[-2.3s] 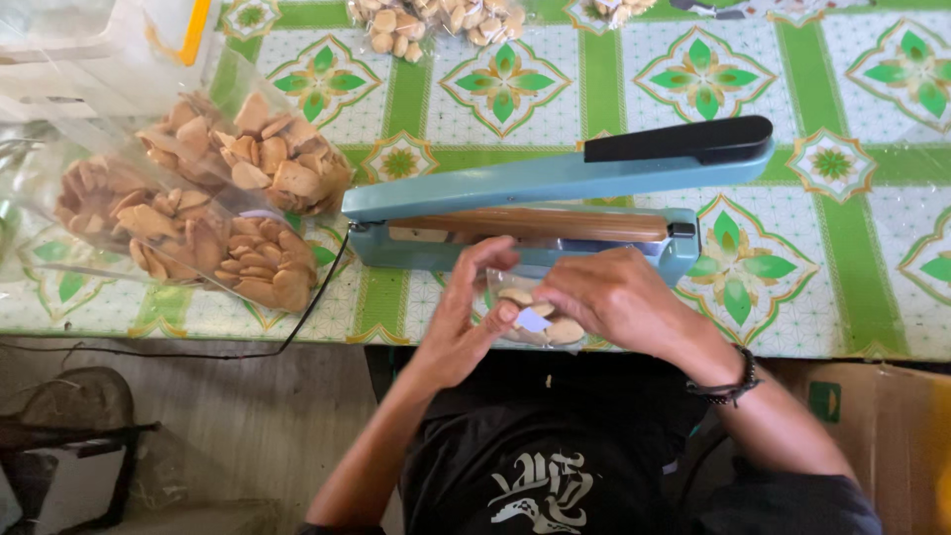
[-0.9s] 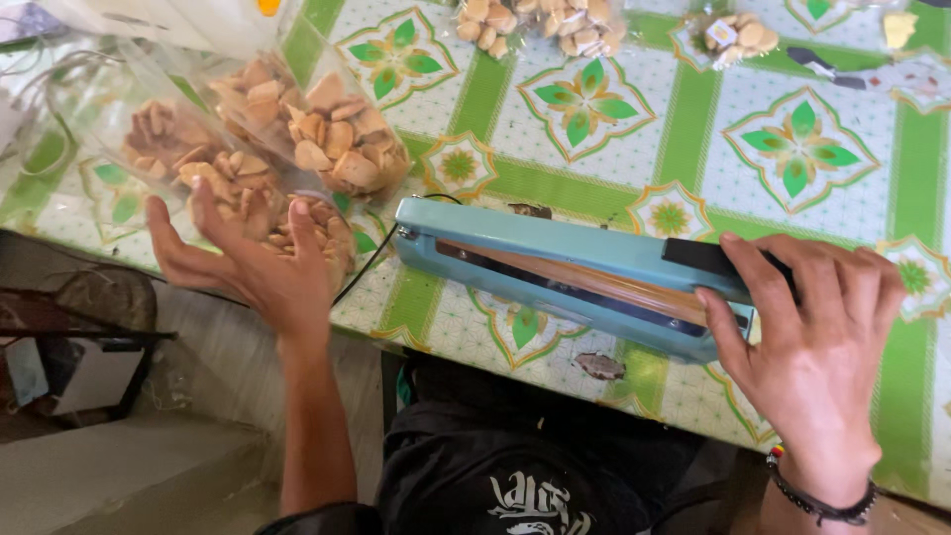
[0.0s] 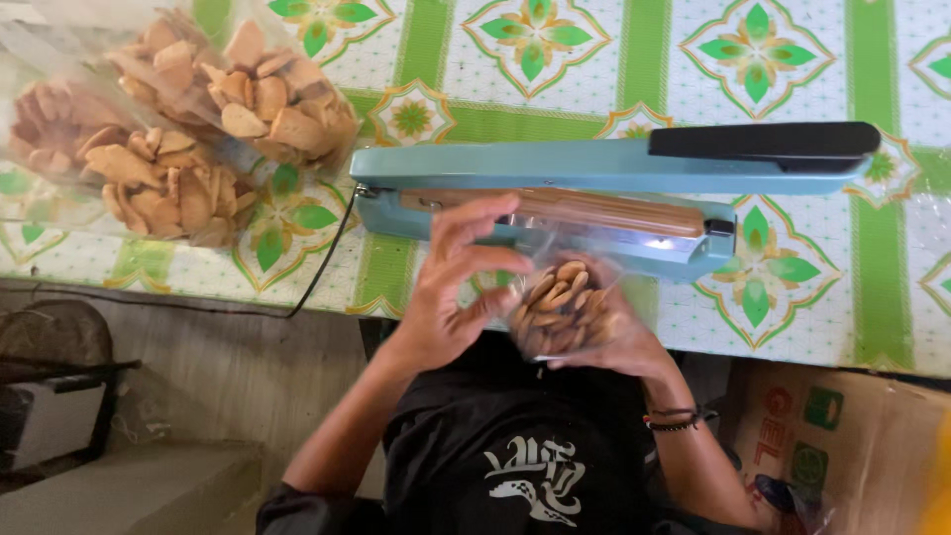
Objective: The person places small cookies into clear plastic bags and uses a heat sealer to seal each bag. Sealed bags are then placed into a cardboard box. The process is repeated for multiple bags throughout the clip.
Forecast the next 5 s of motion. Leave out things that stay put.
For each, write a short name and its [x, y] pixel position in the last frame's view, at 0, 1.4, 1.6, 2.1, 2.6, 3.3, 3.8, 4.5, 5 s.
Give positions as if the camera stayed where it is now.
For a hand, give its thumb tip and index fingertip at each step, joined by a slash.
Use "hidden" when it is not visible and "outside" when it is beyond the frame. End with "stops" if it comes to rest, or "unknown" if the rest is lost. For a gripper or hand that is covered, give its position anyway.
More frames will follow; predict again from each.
small bag with Coconut Cookies label: [562, 306] [561, 301] [565, 296] [570, 304] [567, 311] [595, 273] [595, 252] [583, 249] [588, 252]
left hand: [519, 316]/[511, 247] [562, 298]/[560, 286] [562, 294]/[563, 284] [558, 287]/[545, 275] [563, 298]/[545, 274] [539, 249]/[610, 259] [540, 220]/[614, 238] [534, 221]/[603, 239] [544, 217]/[610, 238]
right hand: [554, 367]/[557, 268] [580, 299]/[579, 286] [581, 293]/[581, 281] [582, 295]/[634, 288] [577, 305]/[596, 295] [610, 226]/[610, 220] [631, 160]/[635, 157] [596, 155]/[600, 152] [605, 166]/[607, 168]

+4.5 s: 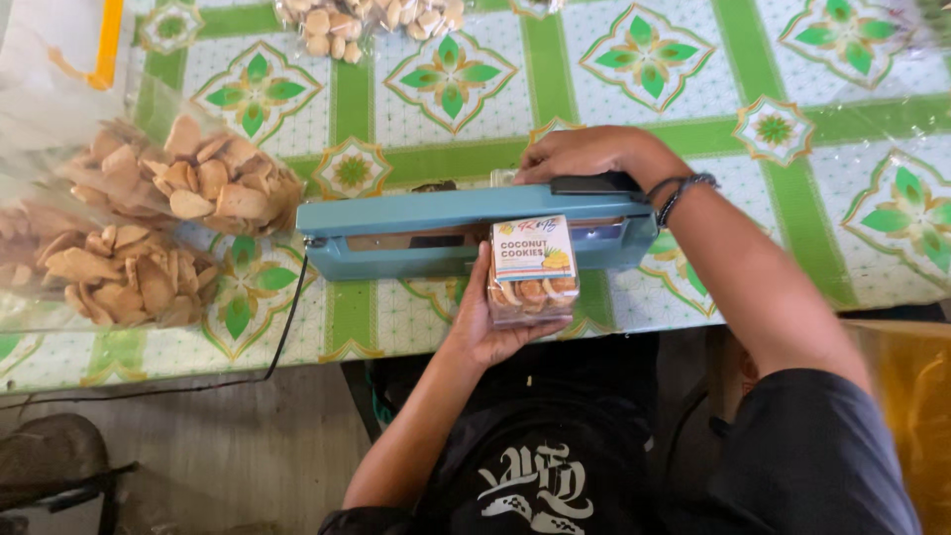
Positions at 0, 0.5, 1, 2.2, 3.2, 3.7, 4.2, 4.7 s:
small bag with Coconut Cookies label: [532, 267] [537, 269] [539, 271] [540, 270] [540, 270] [520, 328] [504, 311] [487, 319]
left hand: [476, 250]/[544, 255] [484, 245]/[549, 252] [485, 245]/[551, 252] [487, 245]/[550, 251] [487, 254]/[548, 257] [502, 337]/[514, 274] [495, 306]/[491, 301] [465, 303]/[464, 310]
right hand: [521, 182]/[528, 179] [533, 190]/[538, 191] [528, 191]/[534, 184] [531, 191]/[533, 181] [520, 119]/[526, 90] [528, 284]/[524, 279] [529, 305]/[528, 294] [532, 319]/[533, 307]

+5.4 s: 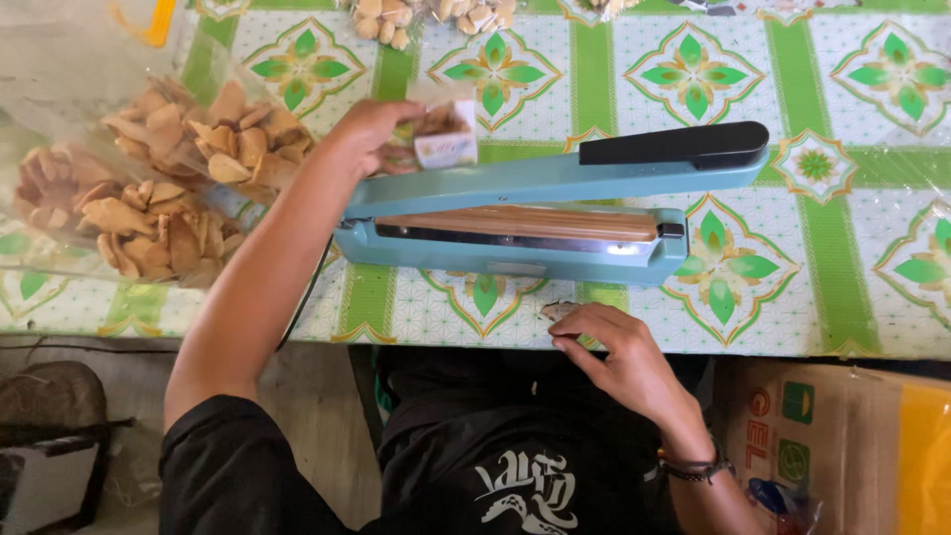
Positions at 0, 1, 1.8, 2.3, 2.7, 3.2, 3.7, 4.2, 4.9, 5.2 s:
small bag with Coconut Cookies label: [441, 131] hidden hidden hidden hidden outside stops
clear bag of flat cookies: [250, 143] [250, 143] [250, 143] [250, 143] [242, 160] [372, 361] [576, 292] [592, 293] [592, 307] [591, 308]
left hand: [418, 98]/[421, 104] [322, 77]/[277, 51] [53, 130]/outside [37, 235]/outside [191, 140]/[170, 141] [310, 252]/[298, 248] [577, 377]/[543, 341] [563, 324]/[561, 274] [571, 317]/[564, 301] [576, 316]/[570, 303]
right hand: [562, 343]/[561, 330] [555, 348]/[555, 337] [529, 353]/[529, 337] [528, 353]/[528, 335] [521, 361]/[522, 342] [491, 444]/[485, 307] [589, 369]/[629, 260] [640, 356]/[653, 237] [630, 244]/[614, 250] [609, 278]/[622, 271]

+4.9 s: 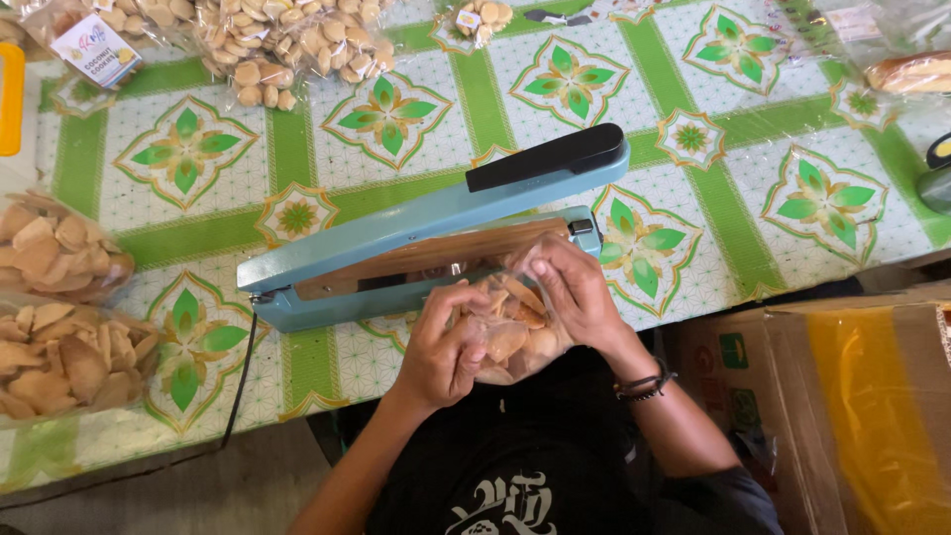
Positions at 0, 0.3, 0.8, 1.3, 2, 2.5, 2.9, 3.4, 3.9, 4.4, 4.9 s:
clear bag of flat cookies: [510, 324] [508, 325] [505, 343] [499, 343] [480, 368] [476, 344] [479, 335] [481, 336] [488, 333] [487, 337] [496, 376]
left hand: [486, 342]/[482, 324] [490, 339]/[486, 325] [476, 331]/[489, 325] [466, 327]/[484, 321] [434, 351]/[450, 337] [451, 329]/[459, 318] [469, 325]/[469, 312] [470, 322]/[470, 311] [475, 318]/[467, 305] [475, 323]/[434, 300] [453, 380]/[422, 299]
right hand: [529, 258]/[517, 266] [518, 293]/[528, 285] [534, 348]/[526, 322] [519, 340]/[523, 327] [507, 334]/[494, 323] [487, 316]/[484, 304] [486, 304]/[485, 295] [486, 303]/[485, 294] [496, 313]/[530, 292] [490, 316]/[521, 273] [505, 336]/[495, 327]

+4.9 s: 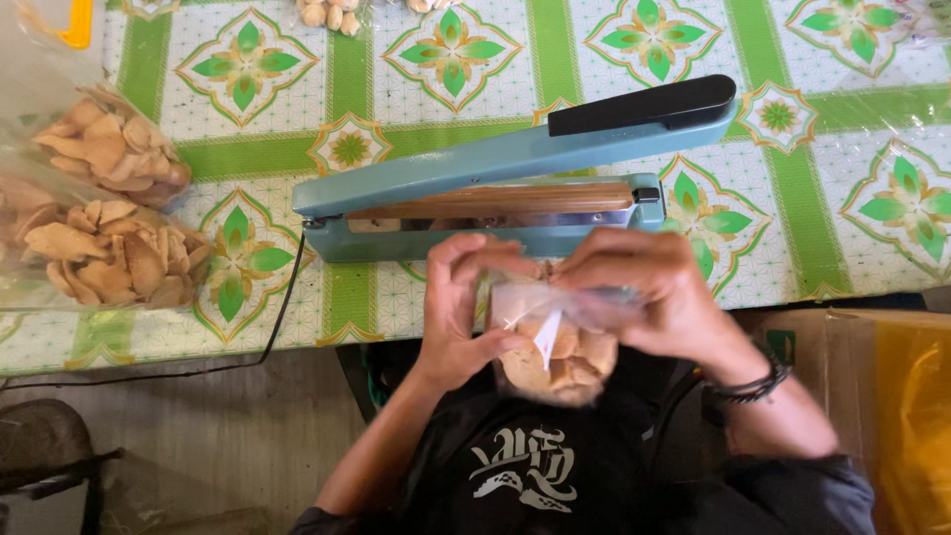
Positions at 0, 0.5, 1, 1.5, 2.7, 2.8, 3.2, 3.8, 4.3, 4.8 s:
light blue heat sealer with black handle: [484, 199] [484, 199] [484, 199] [477, 212] stops
clear bag of flat cookies: [554, 339] [554, 289] [546, 264] stops
left hand: [513, 335]/[488, 250] [480, 285]/[558, 275] [474, 261]/[555, 258] [476, 269]/[554, 262] [471, 259]/[550, 255] [471, 260]/[550, 255] [473, 262]/[551, 256] stops
right hand: [570, 299]/[563, 288] [557, 229]/[556, 220] [547, 206]/[558, 196] [631, 75]/[618, 81] [519, 163]/[529, 163] [522, 162]/[531, 156] [528, 163]/[535, 152] stops

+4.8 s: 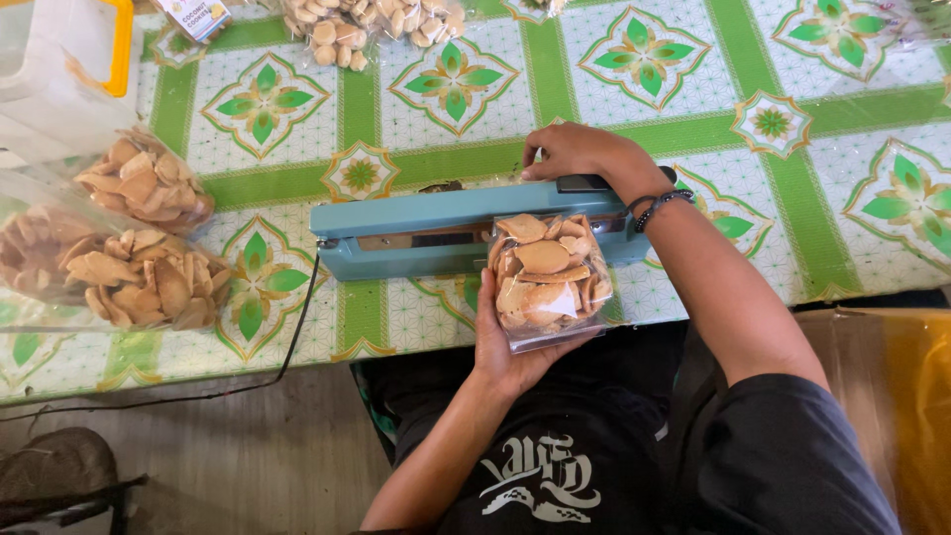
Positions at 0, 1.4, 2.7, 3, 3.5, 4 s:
clear bag of flat cookies: [548, 276] [549, 276] [505, 314] [489, 312] [251, 300] [283, 150]
left hand: [477, 271]/[557, 263] [478, 271]/[558, 262] [488, 308]/[482, 309] [465, 320]/[442, 304] [179, 328]/[155, 309] [292, 186]/[229, 145]
right hand: [527, 179]/[530, 164] [526, 171]/[528, 156] [535, 304]/[529, 290] [549, 301]/[551, 286] [498, 351]/[489, 319] [507, 324]/[508, 313]

